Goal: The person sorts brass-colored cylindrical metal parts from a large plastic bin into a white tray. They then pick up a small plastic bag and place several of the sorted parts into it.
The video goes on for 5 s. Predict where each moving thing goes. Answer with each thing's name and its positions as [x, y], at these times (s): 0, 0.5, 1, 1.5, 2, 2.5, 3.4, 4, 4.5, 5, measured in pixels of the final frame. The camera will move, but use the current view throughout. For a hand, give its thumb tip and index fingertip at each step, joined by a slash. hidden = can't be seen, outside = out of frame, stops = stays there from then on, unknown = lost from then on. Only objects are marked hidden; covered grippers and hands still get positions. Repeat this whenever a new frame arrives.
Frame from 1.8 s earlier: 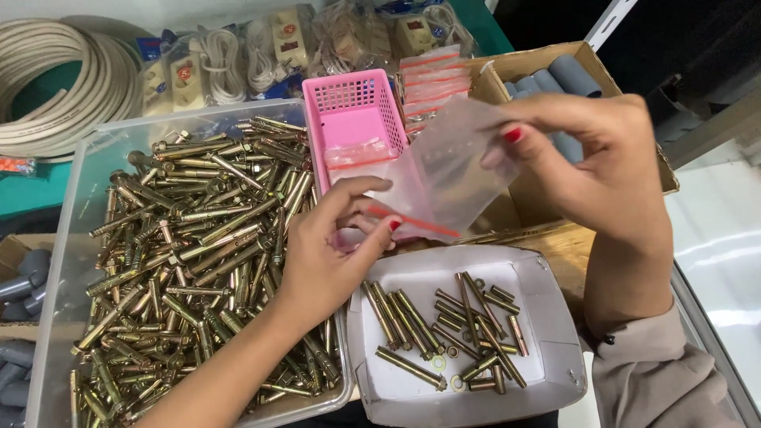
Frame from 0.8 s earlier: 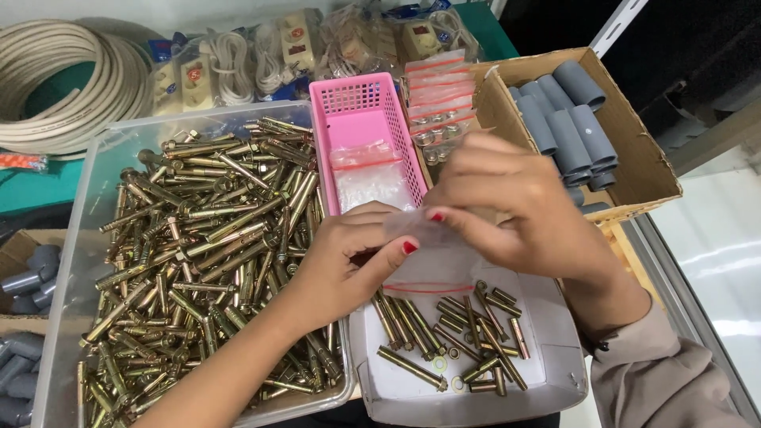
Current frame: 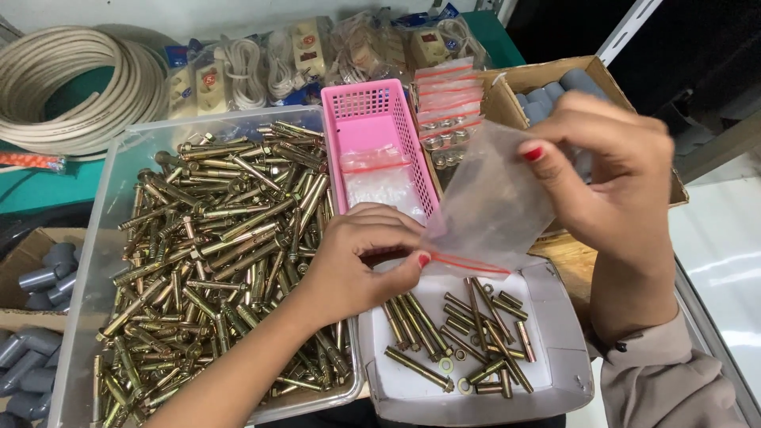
clear zip bag with red seal: [490, 200] [414, 262] [435, 265] [473, 266] [401, 284] [411, 278] [471, 279] [436, 216] [363, 251] [399, 283]
left hand: [428, 260]/[434, 255] [430, 274]/[440, 261] [449, 273]/[458, 256] [461, 293]/[471, 275] [456, 306]/[456, 280] [457, 298]/[460, 287] [467, 305]/[472, 301] [449, 328]/[379, 170] [399, 314]/[359, 212] [431, 310]/[453, 225]
right hand: [524, 139]/[522, 159] [403, 263]/[407, 262] [449, 242]/[446, 236] [506, 239]/[511, 232] [412, 281]/[426, 284] [428, 278]/[458, 273] [503, 263]/[501, 258] [529, 150]/[514, 152] [417, 242]/[421, 230] [423, 265]/[398, 247]

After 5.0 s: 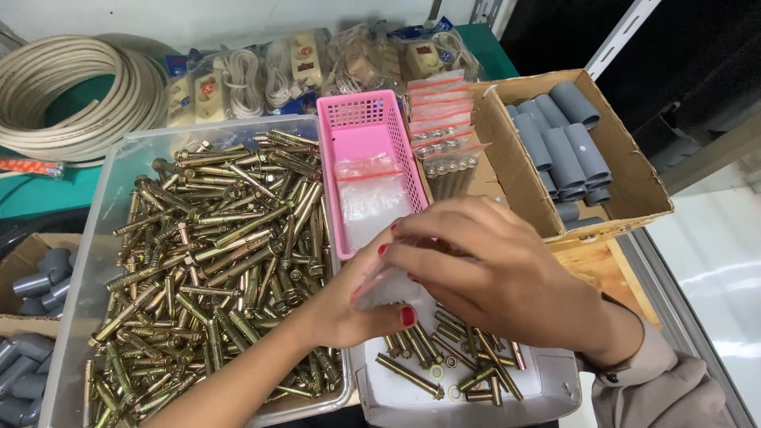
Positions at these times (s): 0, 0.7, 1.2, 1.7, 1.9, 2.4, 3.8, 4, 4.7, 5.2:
clear zip bag with red seal: [390, 289] [396, 292] [381, 333] [381, 308] [370, 284] [361, 274] [377, 311] [371, 304] [358, 308] [392, 281]
brass anchor bolt: [427, 341] [427, 341] [427, 341] [427, 341] [427, 341] hidden [421, 248] [409, 263] [400, 280] [394, 291]
left hand: [421, 315]/[444, 233] [411, 315]/[446, 242] [410, 323]/[451, 284] [397, 304]/[436, 259] [373, 258]/[415, 226] [348, 223]/[406, 207] [394, 266]/[443, 268] [389, 256]/[428, 276] [360, 206]/[399, 220] [338, 202]/[418, 206]
right hand: [414, 271]/[390, 254] [415, 280]/[426, 291] [430, 310]/[454, 306] [459, 301]/[432, 285] [447, 288]/[448, 298] [437, 355]/[421, 349] [448, 259]/[418, 236] [419, 268]/[393, 260] [401, 331]/[371, 303] [404, 254]/[407, 253]

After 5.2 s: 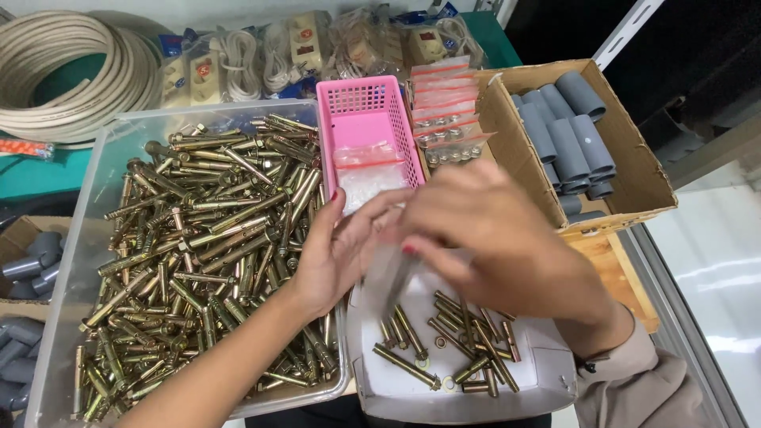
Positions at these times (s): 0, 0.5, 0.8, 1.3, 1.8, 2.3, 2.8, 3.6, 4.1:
clear zip bag with red seal: [395, 273] [398, 176] [385, 178] [244, 229] [336, 333] [345, 332] [365, 361] [403, 355] [365, 346]
brass anchor bolt: [397, 283] [408, 218] [384, 205] [273, 266] [344, 367] [345, 368] [353, 393] [397, 393] [364, 369]
brass anchor bolt: [410, 332] [410, 332] [410, 332] [410, 332] [410, 332] [500, 333] [441, 357] [409, 360] [360, 350]
left hand: [341, 191]/[422, 196] [382, 212]/[416, 187] [354, 190]/[395, 166] [223, 239]/[271, 220] [299, 345]/[344, 326] [301, 346]/[341, 316] [322, 369]/[362, 344] [364, 368]/[412, 338] [323, 358]/[369, 333]
right hand: [408, 246]/[411, 244] [465, 143]/[476, 164] [483, 143]/[487, 137] [447, 374]/[428, 368] [442, 347]/[425, 361] [547, 350]/[552, 352] [476, 355]/[478, 347] [450, 363]/[449, 329] [442, 369]/[433, 302]

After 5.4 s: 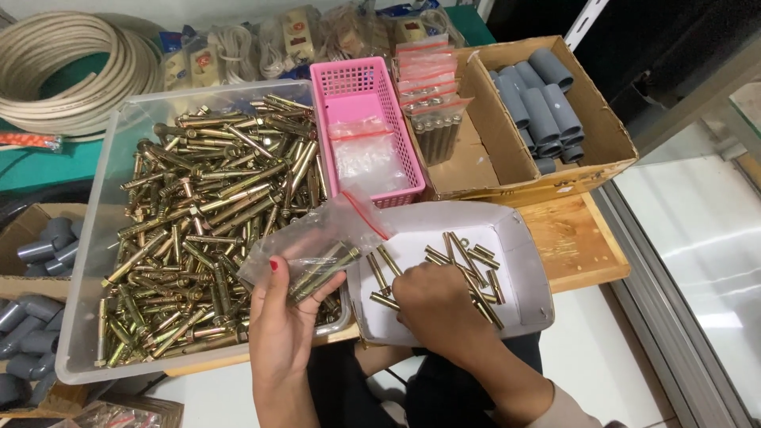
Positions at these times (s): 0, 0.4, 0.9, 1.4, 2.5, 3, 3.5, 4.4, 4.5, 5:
clear zip bag with red seal: [315, 247] [299, 233] [338, 262] [356, 267] [314, 246] [307, 217] [345, 254] [369, 274] [368, 272] [332, 263]
brass anchor bolt: [326, 275] [314, 263] [348, 281] [357, 291] [323, 270] [320, 241] [347, 280] [364, 293] [364, 292] [347, 281]
brass anchor bolt: [319, 269] [304, 257] [344, 270] [354, 281] [315, 265] [313, 236] [344, 273] [363, 285] [362, 285] [341, 275]
brass anchor bolt: [386, 302] [378, 272] [403, 241] [367, 260] [309, 255] [307, 224] [343, 260] [363, 275] [360, 278] [336, 269]
brass anchor bolt: [390, 260] [390, 260] [390, 260] [390, 260] [390, 260] [399, 262] [449, 221] [424, 244] [414, 251] [341, 256]
left hand: [282, 260]/[303, 252] [266, 255]/[273, 229] [311, 265]/[342, 246] [321, 272]/[352, 256] [274, 259]/[302, 234] [268, 219]/[300, 196] [302, 247]/[338, 227] [326, 261]/[380, 262] [327, 260]/[376, 249] [296, 252]/[340, 229]
right hand: [421, 306]/[417, 304] [400, 285]/[396, 287] [428, 241]/[407, 226] [417, 256]/[420, 231] [424, 253]/[414, 254] [418, 301]/[407, 288] [480, 245]/[475, 231] [460, 252]/[466, 234] [443, 258]/[456, 250] [386, 283]/[385, 226]

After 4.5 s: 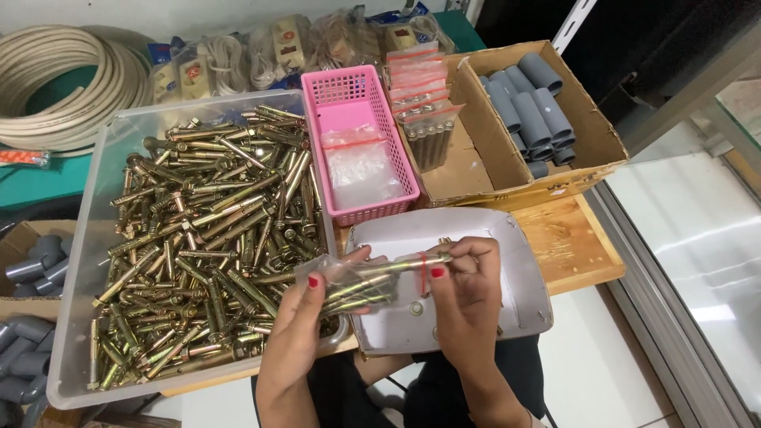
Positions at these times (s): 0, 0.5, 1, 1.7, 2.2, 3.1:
clear zip bag with red seal: [363, 283] [325, 274] [255, 241] [259, 243] [321, 270] [349, 283]
brass anchor bolt: [359, 303] [342, 292] [279, 265] [282, 267] [330, 289] [343, 303]
brass anchor bolt: [357, 296] [336, 286] [267, 262] [271, 263] [325, 283] [339, 297]
brass anchor bolt: [354, 289] [330, 280] [256, 257] [260, 257] [321, 278] [337, 291]
brass anchor bolt: [407, 265] [336, 270] [249, 251] [251, 249] [321, 262] [330, 275]
brass anchor bolt: [379, 289] [379, 289] [379, 289] [371, 265] [415, 234] [386, 266]
left hand: [320, 272]/[370, 258] [289, 265]/[333, 239] [214, 275]/[228, 236] [218, 275]/[231, 235] [283, 278]/[320, 254] [298, 274]/[346, 259]
right hand: [437, 267]/[451, 258] [381, 295]/[378, 236] [369, 290]/[366, 274] [387, 270]/[370, 268] [454, 260]/[440, 248] [419, 276]/[426, 257]

